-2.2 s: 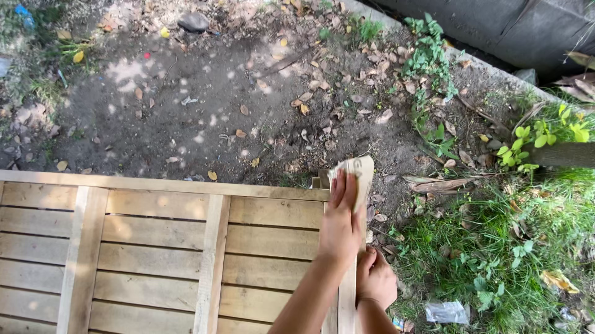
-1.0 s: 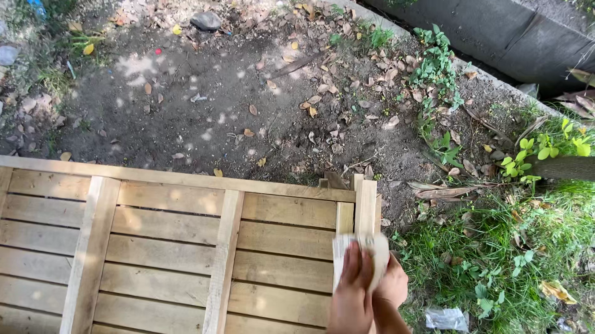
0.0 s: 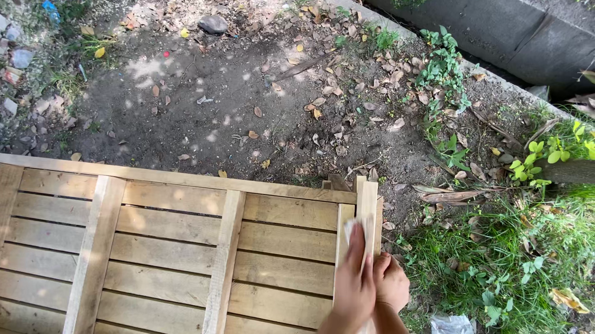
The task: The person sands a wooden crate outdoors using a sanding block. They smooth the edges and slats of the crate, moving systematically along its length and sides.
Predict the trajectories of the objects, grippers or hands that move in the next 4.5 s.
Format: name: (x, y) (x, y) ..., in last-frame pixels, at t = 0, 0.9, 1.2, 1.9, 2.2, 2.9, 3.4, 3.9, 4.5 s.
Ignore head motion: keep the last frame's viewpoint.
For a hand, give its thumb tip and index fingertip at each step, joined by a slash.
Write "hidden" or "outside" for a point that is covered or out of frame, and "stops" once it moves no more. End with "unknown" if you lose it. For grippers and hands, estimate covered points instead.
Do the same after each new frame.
maroon sandpaper with tan backing: (351, 234) (356, 252) (365, 188) (365, 199) (352, 281) (353, 257) (343, 302) (344, 332) outside
loose wooden plank: (368, 269) (373, 276) (375, 280) (373, 282) (367, 277) (367, 276) (360, 263) (364, 254) (370, 258)
left hand: (366, 248)/(358, 218) (365, 266)/(365, 236) (375, 190)/(369, 169) (369, 226)/(366, 201) (363, 282)/(365, 255) (356, 281)/(356, 253) (349, 333)/(345, 301) outside/(357, 315) outside
right hand: (384, 252)/(380, 259) (391, 255)/(386, 261) (395, 255)/(389, 256) (394, 254)/(390, 259) (391, 253)/(384, 256) (391, 233)/(386, 239) (405, 286)/(386, 271) (388, 324)/(374, 310) outside/(398, 321)

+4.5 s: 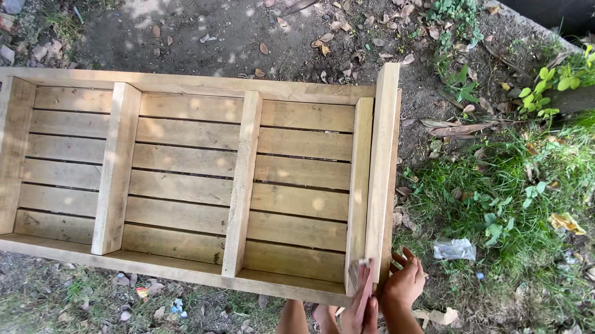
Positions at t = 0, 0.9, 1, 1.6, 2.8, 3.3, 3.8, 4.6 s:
maroon sandpaper with tan backing: (363, 276) (355, 183) (359, 257) (344, 285) (343, 238) (344, 240) (328, 189) (341, 263)
loose wooden plank: (381, 176) (375, 178) (375, 178) (375, 178) (364, 174) (357, 175) (354, 172) (362, 175)
left hand: (374, 287)/(369, 257) (353, 205)/(356, 168) (357, 262)/(360, 228) (349, 292)/(358, 257) (333, 189)/(327, 163) (327, 193)/(321, 168) (323, 193)/(319, 169) (328, 199)/(322, 174)
right hand: (413, 259)/(404, 246) (415, 276)/(407, 260) (415, 280)/(408, 265) (407, 268)/(399, 251) (332, 247)/(340, 224) (338, 249)/(336, 239) (325, 218)/(326, 214) (338, 270)/(340, 251)

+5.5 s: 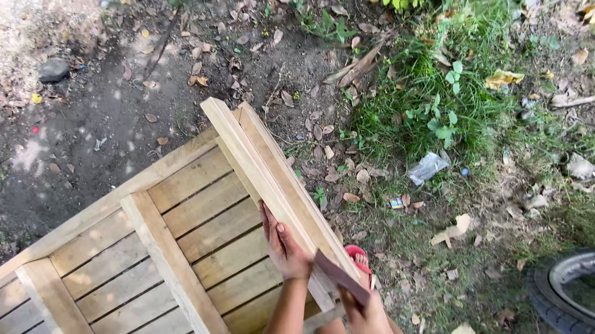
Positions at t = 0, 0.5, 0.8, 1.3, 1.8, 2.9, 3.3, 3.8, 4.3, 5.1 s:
maroon sandpaper with tan backing: (340, 276) (333, 287) (264, 156) (246, 125) (255, 130) (265, 162) (238, 121) (246, 139) (243, 129) (302, 213)
loose wooden plank: (270, 199) (269, 205) (263, 204) (274, 211) (284, 223) (281, 237) (277, 238) (274, 239) (278, 234) (283, 231)
left hand: (279, 228)/(265, 206) (279, 232)/(264, 208) (276, 233)/(264, 211) (283, 232)/(269, 209) (236, 158)/(222, 142) (238, 171)/(226, 155) (237, 177)/(226, 162) (232, 173)/(220, 158) (235, 171)/(223, 155) (240, 170)/(226, 155)
right hand: (340, 287)/(332, 268) (343, 299)/(329, 269) (266, 181)/(268, 178) (244, 143)/(245, 140) (256, 153)/(255, 157) (263, 174)/(259, 167) (239, 142)/(242, 140) (248, 158)/(249, 155) (249, 156)/(250, 151) (296, 221)/(293, 211)

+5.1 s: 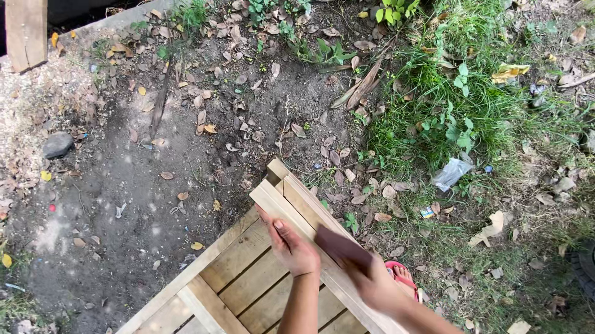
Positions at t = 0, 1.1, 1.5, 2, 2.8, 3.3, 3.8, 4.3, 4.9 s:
maroon sandpaper with tan backing: (342, 248) (284, 182) (332, 239) (290, 205) (268, 191) (269, 196) (320, 240) (330, 243) (385, 296)
right hand: (339, 258)/(332, 246) (283, 195)/(282, 187) (327, 249)/(315, 226) (290, 225)/(275, 199) (275, 208)/(263, 187) (281, 216)/(268, 192) (319, 254)/(304, 226) (332, 257)/(312, 227) (345, 260)/(327, 235)

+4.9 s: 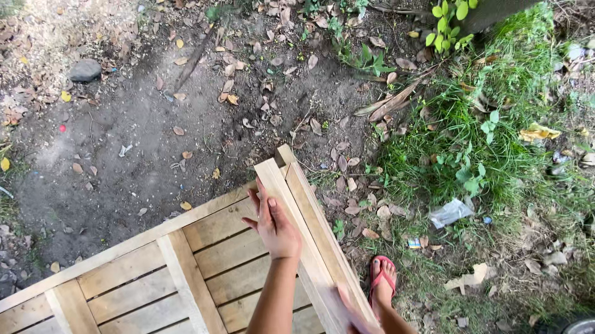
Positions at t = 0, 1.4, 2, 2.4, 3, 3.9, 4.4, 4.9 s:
maroon sandpaper with tan backing: (351, 306) (294, 246) outside outside outside outside outside outside
loose wooden plank: (310, 255) (295, 296) outside outside outside outside outside outside
left hand: (270, 200)/(258, 180) (313, 311)/(280, 315) outside outside outside outside outside outside
right hand: (323, 261)/(313, 232) (307, 257)/(286, 251) outside outside outside outside outside outside

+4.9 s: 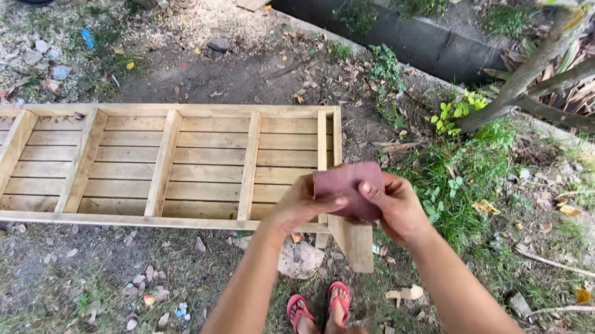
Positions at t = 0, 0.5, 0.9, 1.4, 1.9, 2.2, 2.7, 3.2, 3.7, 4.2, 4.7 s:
maroon sandpaper with tan backing: (350, 189) (342, 212) (369, 229) (376, 232) (417, 267) (360, 222) (351, 216) (351, 219) (364, 227) (361, 231) (362, 208)
loose wooden plank: (353, 239) (364, 250) (379, 260) (397, 271) (388, 265) (389, 272) (398, 277) (384, 262) (383, 261) (378, 263) (374, 261)
left hand: (352, 191)/(349, 165) (353, 205)/(365, 194) (371, 233)/(385, 233) (379, 238)/(400, 237) (390, 263)/(421, 267) (366, 221)/(364, 231) (357, 215)/(358, 218) (352, 225)/(357, 224) (355, 231)/(359, 229) (351, 236)/(356, 236) (361, 211)/(362, 206)
right hand: (368, 186)/(359, 183) (412, 218)/(398, 214) (451, 253)/(459, 237) (462, 285)/(484, 256) (465, 293)/(491, 264) (456, 293)/(482, 261) (434, 250)/(420, 243) (401, 218)/(393, 212) (402, 228)/(394, 224) (406, 224)/(395, 219) (378, 211)/(376, 195)

